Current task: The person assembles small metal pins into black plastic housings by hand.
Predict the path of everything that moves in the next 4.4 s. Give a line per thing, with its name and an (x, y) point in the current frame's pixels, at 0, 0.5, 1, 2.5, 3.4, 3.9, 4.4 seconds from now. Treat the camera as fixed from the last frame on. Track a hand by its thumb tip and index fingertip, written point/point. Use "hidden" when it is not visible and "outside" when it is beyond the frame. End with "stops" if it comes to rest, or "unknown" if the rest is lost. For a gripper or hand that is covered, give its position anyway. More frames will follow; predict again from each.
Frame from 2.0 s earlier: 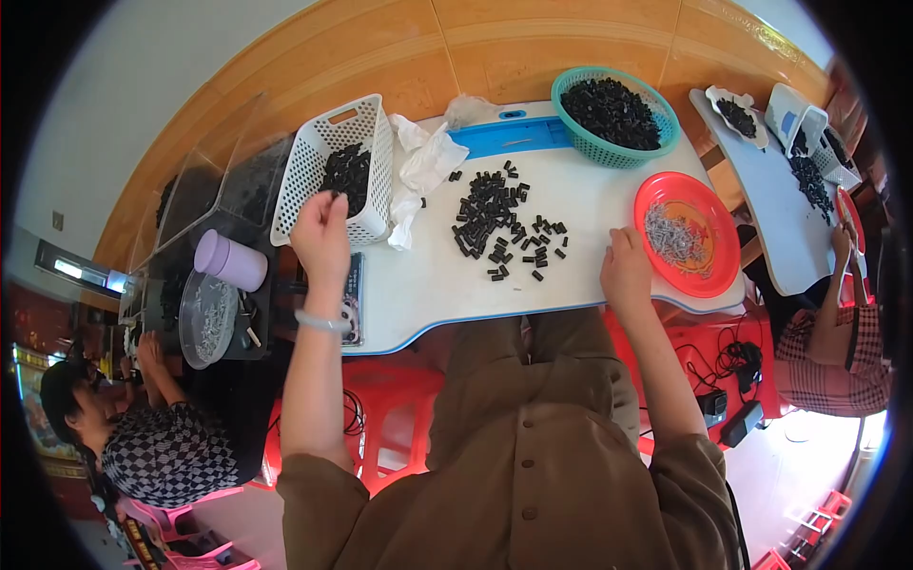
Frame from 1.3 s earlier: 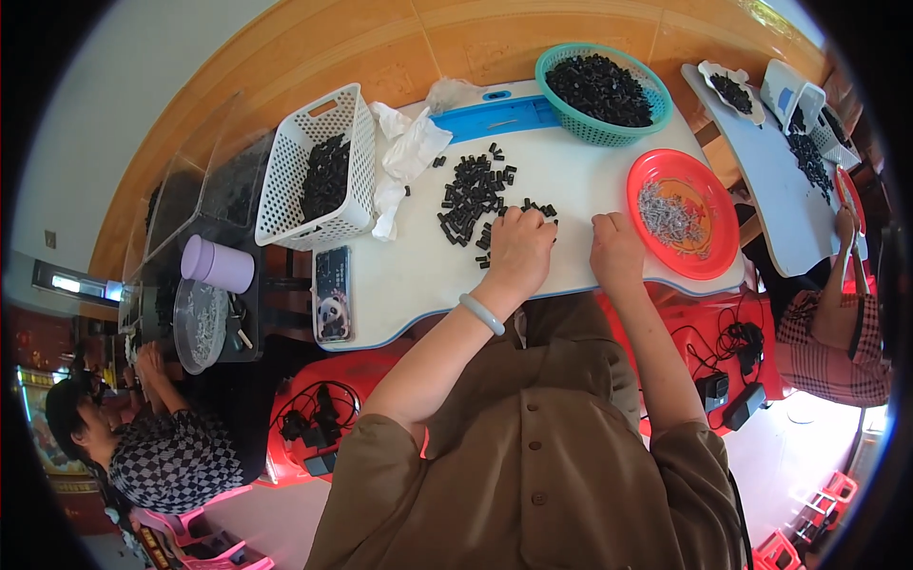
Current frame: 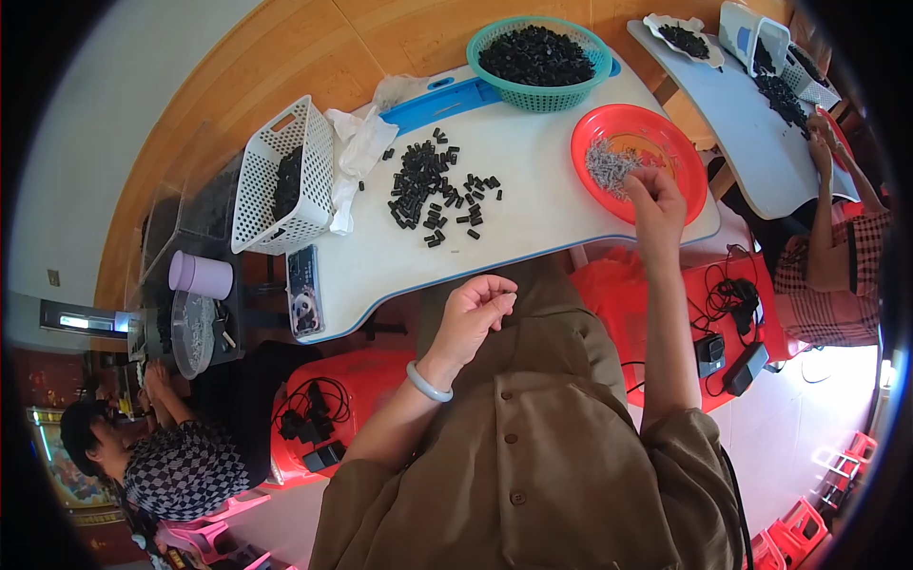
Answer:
black plastic housing: hidden hidden hidden hidden (472, 361) (457, 358) (442, 347)
left hand: (510, 299)/(514, 291) (498, 313)/(501, 307) (490, 318)/(491, 312) (489, 342)/(487, 330) (483, 374)/(462, 357) (467, 374)/(455, 358) (452, 363)/(443, 347)
right hand: (630, 183)/(630, 185) (633, 192)/(635, 188) (629, 198)/(632, 194) (505, 332)/(499, 323) (489, 359)/(477, 352) (489, 325)/(468, 307) (469, 314)/(456, 307)

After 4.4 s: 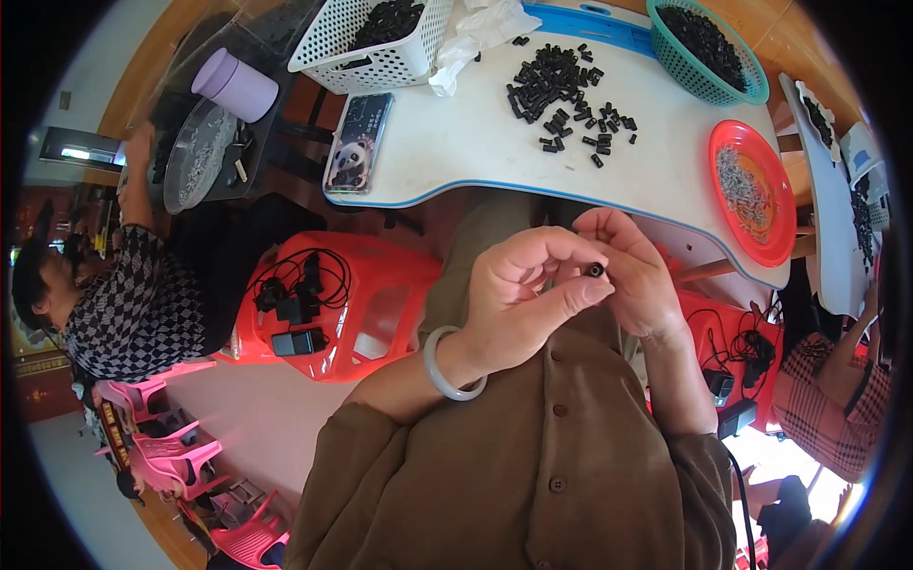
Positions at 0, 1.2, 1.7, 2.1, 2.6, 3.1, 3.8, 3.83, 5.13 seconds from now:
black plastic housing: (595, 269) (599, 270) (613, 295) (621, 315) (621, 313) (614, 303) (616, 293) (616, 293) hidden
black plastic cap: hidden (623, 256) (639, 277) (647, 293) (637, 303) (633, 294) (628, 284) (629, 285) hidden
left hand: (599, 294)/(599, 269) (603, 291)/(600, 264) (610, 315)/(619, 289) (613, 330)/(623, 303) (617, 339)/(620, 306) (616, 324)/(619, 305) (616, 320)/(613, 290) (614, 318)/(611, 287) (606, 276)/(607, 267)
right hand: (593, 243)/(578, 227) (640, 263)/(629, 252) (654, 279)/(647, 264) (662, 304)/(657, 278) (647, 314)/(650, 295) (626, 301)/(631, 292) (672, 300)/(641, 263) (675, 297)/(637, 268) (613, 258)/(598, 274)

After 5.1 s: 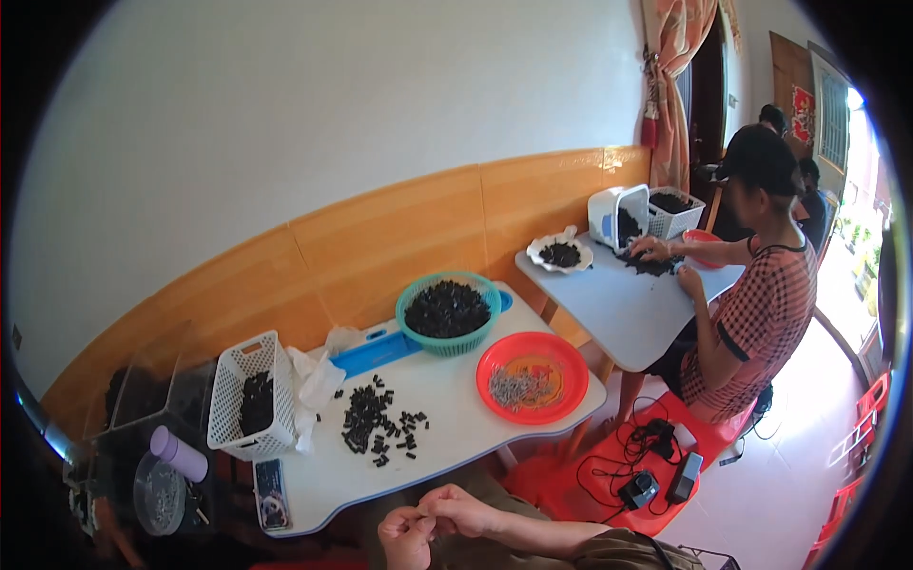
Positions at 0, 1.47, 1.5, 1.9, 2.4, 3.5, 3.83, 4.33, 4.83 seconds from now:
left hand: (428, 517)/(425, 513) (361, 482)/(356, 476) (343, 472)/(337, 466) (290, 428)/(273, 416) (387, 465)/(382, 456) (393, 480)/(388, 473) (408, 498)/(402, 482) (414, 497)/(409, 492) (427, 503)/(421, 506)
right hand: (421, 508)/(420, 519) (424, 502)/(431, 520) (423, 503)/(432, 520) (424, 502)/(433, 509) (428, 445)/(428, 440) (416, 457)/(415, 453) (411, 484)/(410, 475) (414, 488)/(411, 479) (514, 408)/(516, 403)

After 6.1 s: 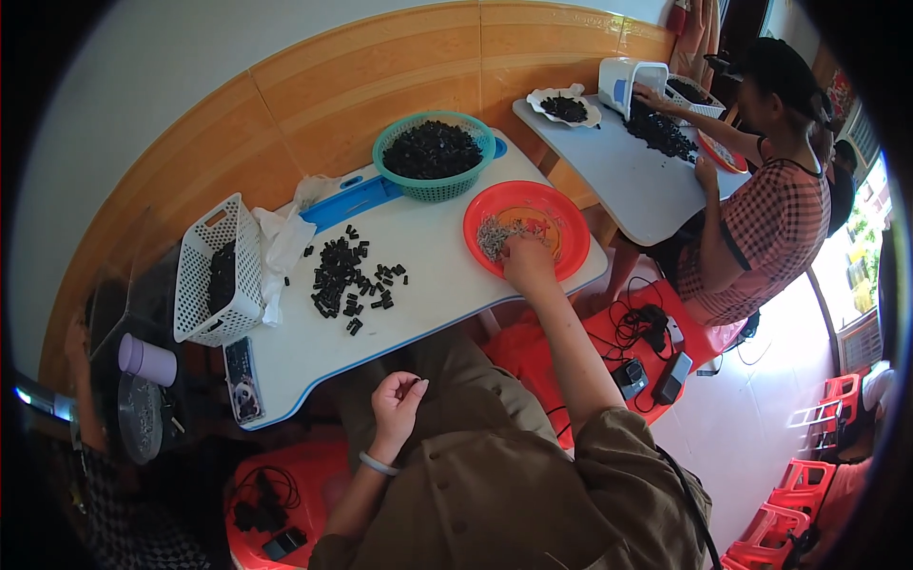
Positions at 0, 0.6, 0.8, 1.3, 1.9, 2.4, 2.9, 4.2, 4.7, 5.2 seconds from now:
black plastic housing: hidden hidden hidden (423, 369) (411, 398) (405, 405) (399, 406) (385, 388) (363, 405) (373, 390)
black plastic cap: (405, 279) (405, 279) (405, 279) (405, 279) (405, 279) (405, 279) (405, 279) hidden hidden (399, 324)
left hand: (422, 384)/(416, 386) (423, 383)/(418, 386) (425, 383)/(420, 386) (424, 377)/(424, 370) (422, 410)/(411, 399) (419, 423)/(400, 409) (413, 421)/(398, 413) (384, 397)/(398, 390) (359, 419)/(385, 410) (376, 403)/(390, 393)
right hand: (507, 262)/(508, 255) (510, 259)/(515, 254) (510, 257)/(515, 252) (500, 254)/(499, 246) (415, 378)/(406, 357) (402, 390)/(395, 368) (398, 404)/(388, 386) (411, 286)/(407, 281) (412, 288)/(405, 285) (403, 323)/(395, 319)

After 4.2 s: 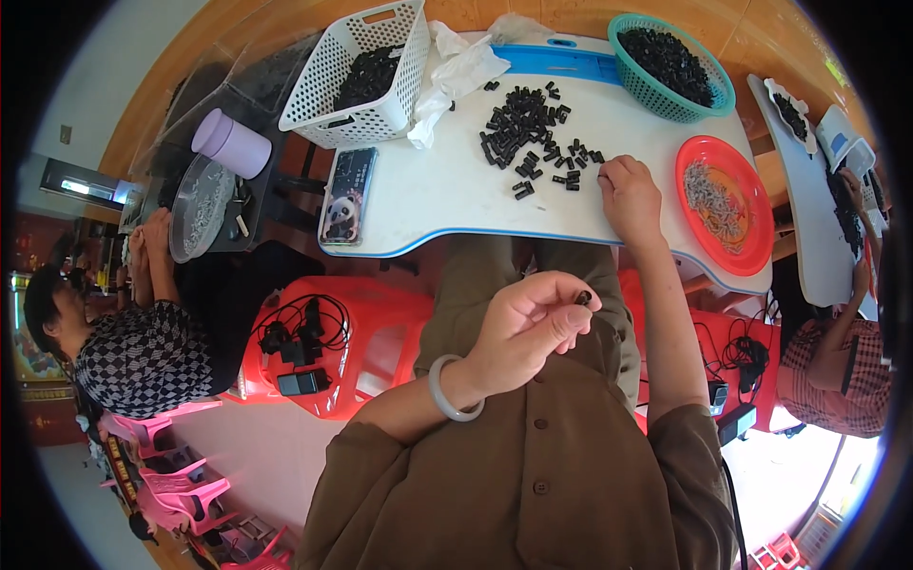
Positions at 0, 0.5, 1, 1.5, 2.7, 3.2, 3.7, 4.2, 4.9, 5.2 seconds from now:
black plastic housing: (582, 298) (572, 317) (576, 296) (587, 322) (577, 329) hidden hidden hidden hidden hidden
black plastic cap: hidden hidden (598, 220) (600, 321) (585, 325) hidden hidden hidden hidden hidden
left hand: (577, 308)/(591, 306) (560, 336)/(586, 333) (572, 315)/(588, 308) (582, 340)/(587, 334) (575, 346)/(575, 346) (585, 343)/(596, 324) (578, 326)/(589, 317) (571, 306)/(578, 294) (387, 86)/(369, 70) (519, 224)/(516, 206)
right hand: (606, 182)/(605, 174) (607, 185)/(602, 178) (606, 222)/(599, 213) (620, 320)/(606, 311) (601, 353)/(581, 312) (585, 321)/(578, 333) (572, 316)/(576, 324) (574, 294)/(572, 305) (622, 179)/(625, 166) (604, 170)/(604, 161)

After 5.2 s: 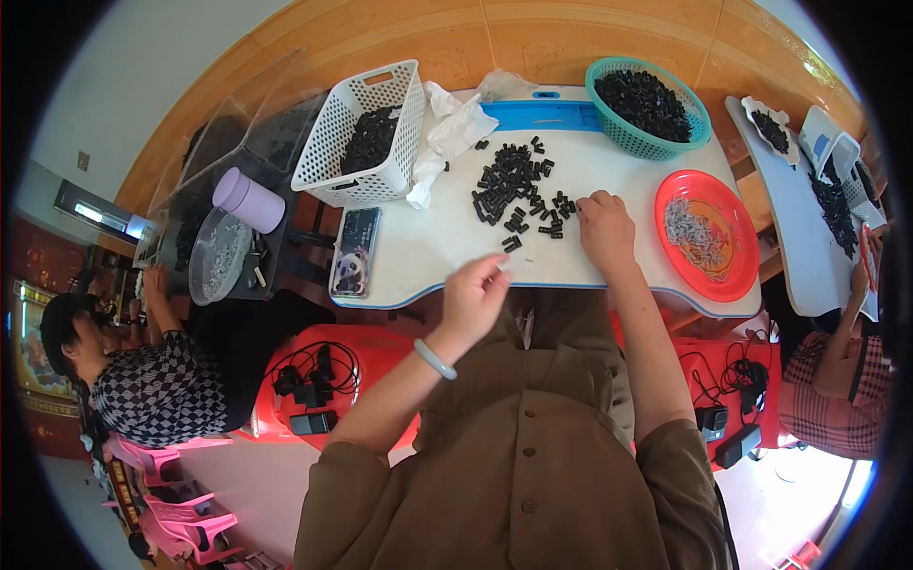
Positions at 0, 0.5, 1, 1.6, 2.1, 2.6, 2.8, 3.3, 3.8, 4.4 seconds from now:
black plastic housing: hidden (560, 280) (566, 375) (552, 387) (558, 362) (541, 354) (541, 354) (546, 347) (550, 343) hidden
left hand: (506, 277)/(503, 261) (545, 307)/(543, 282) (558, 383)/(564, 360) (550, 397)/(555, 379) (561, 373)/(557, 362) (546, 364)/(541, 355) (545, 363)/(540, 356) (550, 356)/(545, 349) (555, 354)/(551, 345) (519, 354)/(513, 344)
right hand: (585, 218)/(585, 210) (571, 273)/(561, 272) (580, 354)/(565, 351) (568, 361)/(562, 367) (717, 276)/(725, 270) (710, 272)/(710, 269) (708, 270)/(708, 268) (704, 257)/(702, 251) (574, 328)/(575, 321) (520, 345)/(520, 338)

